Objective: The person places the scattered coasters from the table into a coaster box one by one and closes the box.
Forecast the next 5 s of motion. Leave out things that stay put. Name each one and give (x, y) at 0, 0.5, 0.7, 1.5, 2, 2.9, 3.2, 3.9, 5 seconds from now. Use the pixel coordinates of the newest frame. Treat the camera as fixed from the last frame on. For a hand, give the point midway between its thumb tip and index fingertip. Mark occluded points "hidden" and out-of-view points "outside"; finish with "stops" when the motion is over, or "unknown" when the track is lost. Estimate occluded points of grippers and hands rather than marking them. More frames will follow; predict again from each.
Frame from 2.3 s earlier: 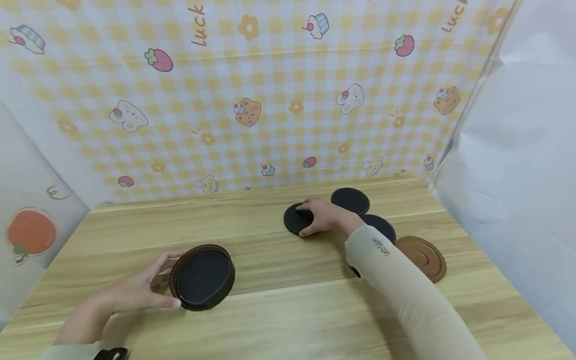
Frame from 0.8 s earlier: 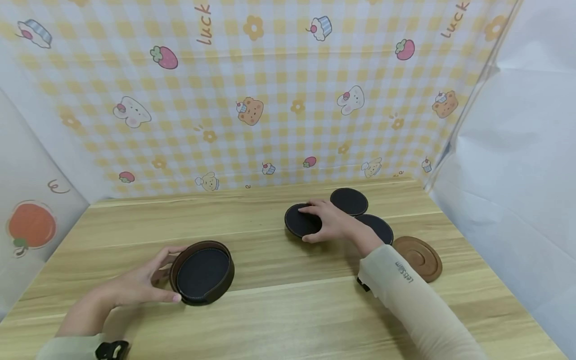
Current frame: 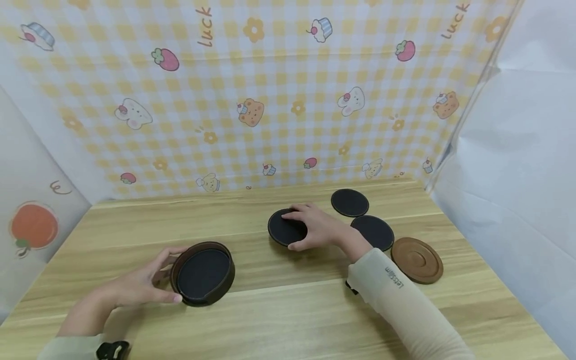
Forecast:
black round coaster: (288, 227) (267, 233) (258, 239) (222, 254) (202, 264) (196, 269) (195, 270) (203, 273) (203, 273)
right hand: (282, 233) (261, 240) (251, 245) (216, 262) (196, 273) (188, 279) (189, 279) (210, 269) (273, 245)

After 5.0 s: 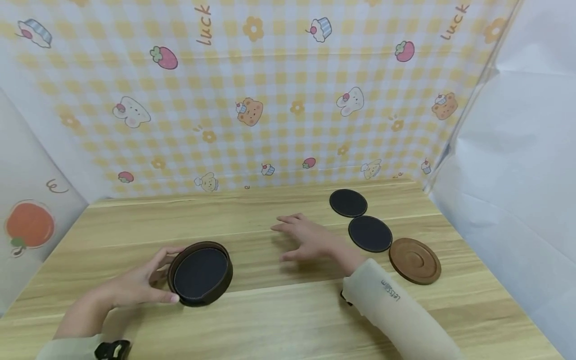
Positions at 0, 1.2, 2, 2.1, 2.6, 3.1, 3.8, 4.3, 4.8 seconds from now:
black round coaster: (370, 233) (370, 233) (368, 234) (367, 234) (364, 236) (358, 238) (344, 241) (335, 241) (320, 241)
right hand: (271, 245) (349, 232) (360, 238) (360, 238) (357, 240) (351, 242) (338, 246) (329, 247) (314, 247)

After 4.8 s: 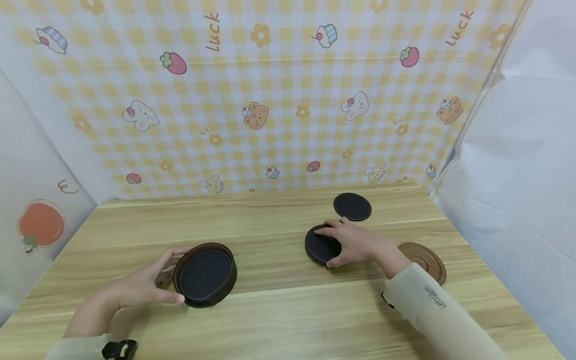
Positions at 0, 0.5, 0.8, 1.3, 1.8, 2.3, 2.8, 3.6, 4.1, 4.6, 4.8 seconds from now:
black round coaster: (324, 244) (307, 245) (296, 246) (277, 250) (256, 254) (238, 259) (211, 267) (198, 271) (202, 272) stops
right hand: (318, 250) (300, 251) (290, 252) (271, 257) (250, 262) (230, 267) (203, 276) (191, 281) (192, 279) (209, 269) (220, 263)

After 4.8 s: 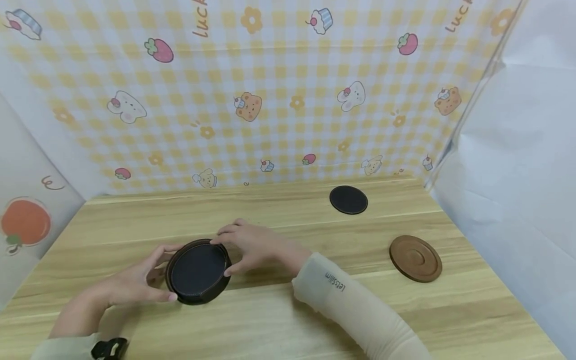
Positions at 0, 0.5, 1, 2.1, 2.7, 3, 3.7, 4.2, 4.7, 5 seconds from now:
right hand: (213, 261) (252, 236) (294, 219) (333, 202) (343, 199) (343, 200) (342, 199) (342, 201) stops

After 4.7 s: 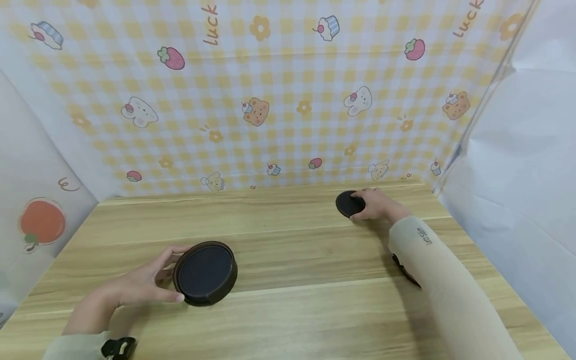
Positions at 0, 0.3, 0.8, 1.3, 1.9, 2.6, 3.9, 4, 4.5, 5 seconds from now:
black round coaster: (351, 204) (353, 205) (349, 203) (339, 207) (324, 216) (305, 225) (251, 246) (248, 248) (224, 258) (203, 268)
right hand: (349, 206) (350, 208) (346, 206) (336, 211) (320, 221) (301, 231) (247, 254) (243, 256) (219, 266) (199, 276)

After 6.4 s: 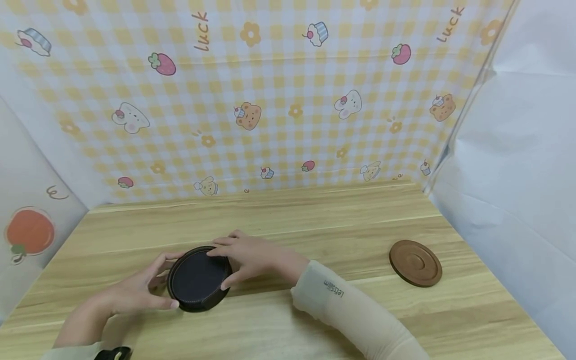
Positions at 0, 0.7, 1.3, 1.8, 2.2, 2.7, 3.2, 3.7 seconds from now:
right hand: (208, 273) (268, 252) (318, 246) (355, 247) (380, 251) (400, 266) (401, 273) (404, 275)

